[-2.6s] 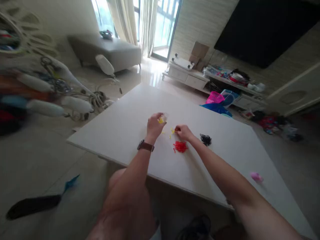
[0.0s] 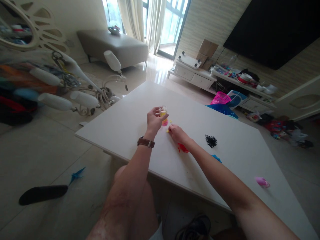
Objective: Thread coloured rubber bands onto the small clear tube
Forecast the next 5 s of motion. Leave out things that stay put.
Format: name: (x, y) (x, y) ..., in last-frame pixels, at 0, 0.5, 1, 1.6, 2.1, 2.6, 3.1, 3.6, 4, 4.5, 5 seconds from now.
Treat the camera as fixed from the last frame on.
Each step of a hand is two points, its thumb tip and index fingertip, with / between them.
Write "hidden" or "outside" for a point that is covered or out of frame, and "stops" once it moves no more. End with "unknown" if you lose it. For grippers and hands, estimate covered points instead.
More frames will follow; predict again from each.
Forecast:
small clear plastic tube: (164, 115) (164, 116) (164, 118) (168, 119) (168, 119) (165, 116) (161, 115) (169, 119) (173, 124) (172, 123) (175, 125)
yellow rubber bands: (170, 131) (171, 121) (172, 114) (170, 116) hidden hidden hidden hidden hidden hidden hidden
left hand: (169, 114)/(164, 109) (170, 115)/(163, 109) (168, 121)/(167, 112) (173, 123)/(172, 115) (175, 121)/(173, 113) (170, 118)/(166, 110) (166, 115)/(162, 108) (172, 124)/(173, 115) (178, 128)/(180, 121) (176, 125)/(176, 118) (179, 130)/(181, 122)
right hand: (170, 131)/(169, 133) (171, 122)/(170, 122) (173, 113)/(173, 115) (173, 115)/(171, 116) (176, 119)/(174, 115) (176, 117)/(176, 113) (164, 127)/(162, 128) (176, 115)/(176, 116) (180, 120)/(179, 122) (182, 138)/(183, 138) (184, 123)/(184, 124)

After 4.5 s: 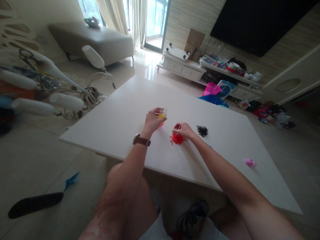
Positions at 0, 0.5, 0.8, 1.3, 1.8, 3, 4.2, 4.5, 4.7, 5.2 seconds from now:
small clear plastic tube: (162, 117) (165, 119) (166, 118) (164, 118) (175, 129) (174, 128) (174, 130) (174, 131) (175, 130) (166, 119)
red rubber bands: (178, 139) (178, 139) (178, 139) (175, 138) (184, 129) (179, 128) (175, 140) (175, 140) (175, 140) (173, 137)
left hand: (166, 119)/(165, 111) (169, 123)/(170, 115) (170, 122)/(170, 114) (167, 123)/(169, 115) (174, 133)/(180, 126) (180, 134)/(182, 125) (181, 133)/(182, 125) (182, 134)/(183, 130) (180, 132)/(182, 123) (172, 122)/(170, 112)
right hand: (174, 131)/(175, 131) (173, 115)/(173, 117) (172, 113)/(173, 115) (179, 139)/(177, 140) (184, 129)/(183, 131) (181, 127)/(180, 128) (178, 129)/(176, 131) (173, 130)/(173, 133) (183, 117)/(179, 124) (171, 143)/(171, 131)

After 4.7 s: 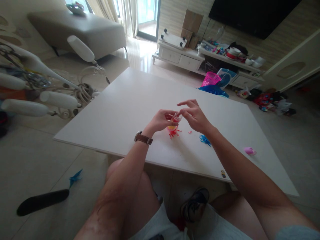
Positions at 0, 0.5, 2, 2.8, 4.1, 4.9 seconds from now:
small clear plastic tube: (173, 123) (164, 112) (168, 121) (169, 119) (160, 110) (167, 119)
red rubber bands: (174, 133) (172, 131) (173, 122) (174, 128) (170, 128) (172, 118)
left hand: (179, 125)/(180, 115) (169, 114)/(167, 105) (171, 125)/(176, 119) (174, 123)/(175, 114) (165, 112)/(163, 104) (172, 124)/(174, 116)
right hand: (181, 109)/(177, 116) (170, 137)/(170, 125) (174, 120)/(173, 122) (182, 111)/(182, 112) (172, 130)/(171, 126) (174, 118)/(174, 119)

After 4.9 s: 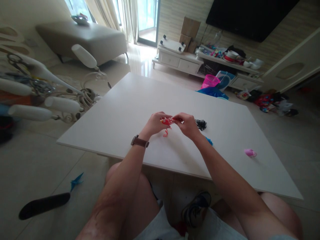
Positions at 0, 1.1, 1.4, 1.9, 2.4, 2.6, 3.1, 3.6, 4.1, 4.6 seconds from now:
small clear plastic tube: (166, 121) (164, 114) (155, 111) (155, 109) (157, 111) (160, 113) (163, 117) (165, 122) (166, 123) (169, 122)
red rubber bands: (170, 121) (167, 132) (168, 131) (168, 117) (168, 113) (163, 107) (164, 111) hidden hidden hidden
left hand: (171, 126)/(173, 119) (169, 116)/(167, 108) (161, 110)/(156, 103) (160, 109)/(156, 103) (162, 114)/(160, 106) (166, 118)/(165, 109) (170, 118)/(169, 110) (172, 124)/(173, 119) (173, 125)/(174, 118) (174, 126)/(175, 116)
right hand: (173, 121)/(173, 121) (179, 107)/(178, 108) (164, 137)/(167, 129) (167, 118)/(166, 119) (167, 113)/(167, 113) (165, 105)/(168, 108) (167, 109)/(166, 114) (163, 119)/(164, 126) (167, 116)/(166, 125) (186, 103)/(184, 110)

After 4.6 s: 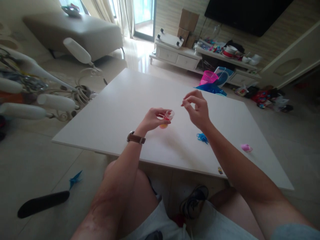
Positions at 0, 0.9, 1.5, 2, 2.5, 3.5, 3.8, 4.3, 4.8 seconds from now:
small clear plastic tube: (166, 119) (177, 127) (180, 132) (180, 129) (180, 129) (181, 127) (180, 126) (160, 109) (154, 108)
blue rubber bands: (202, 138) (204, 137) (194, 133) (190, 129) (188, 128) (184, 126) (190, 130) (201, 137) (201, 137)
left hand: (172, 122)/(173, 113) (180, 133)/(183, 125) (182, 136)/(188, 129) (184, 136)/(188, 127) (185, 135)/(188, 126) (184, 131)/(188, 124) (184, 130)/(187, 124) (164, 112)/(161, 103) (158, 109)/(154, 100)
right hand: (183, 100)/(181, 106) (206, 137)/(204, 135) (190, 134)/(188, 133) (188, 129)/(188, 129) (189, 128)/(188, 127) (183, 131)/(180, 129) (184, 122)/(183, 127) (179, 148)/(179, 148) (167, 140)/(165, 142)

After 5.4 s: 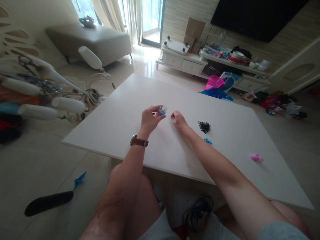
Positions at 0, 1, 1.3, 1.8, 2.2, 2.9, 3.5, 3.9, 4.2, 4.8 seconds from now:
small clear plastic tube: (161, 111) (173, 120) (180, 126) (184, 132) (186, 133) (184, 129) (184, 128) (182, 126) (171, 117) (158, 110)
blue rubber bands: (208, 141) (208, 141) (207, 144) (207, 142) (197, 136) (194, 130) (194, 127) (189, 127) hidden hidden
left hand: (166, 116)/(164, 107) (178, 122)/(176, 112) (185, 129)/(184, 119) (184, 136)/(190, 129) (186, 137)/(193, 129) (187, 134)/(191, 126) (188, 133)/(190, 122) (187, 131)/(188, 121) (175, 118)/(172, 109) (163, 109)/(157, 102)
right hand: (173, 117)/(171, 118) (210, 123)/(210, 124) (204, 147)/(203, 142) (204, 139)/(203, 137) (193, 135)/(191, 134) (193, 125)/(192, 124) (197, 121)/(195, 124) (190, 125)/(185, 125) (184, 131)/(186, 124) (168, 136)/(166, 135)

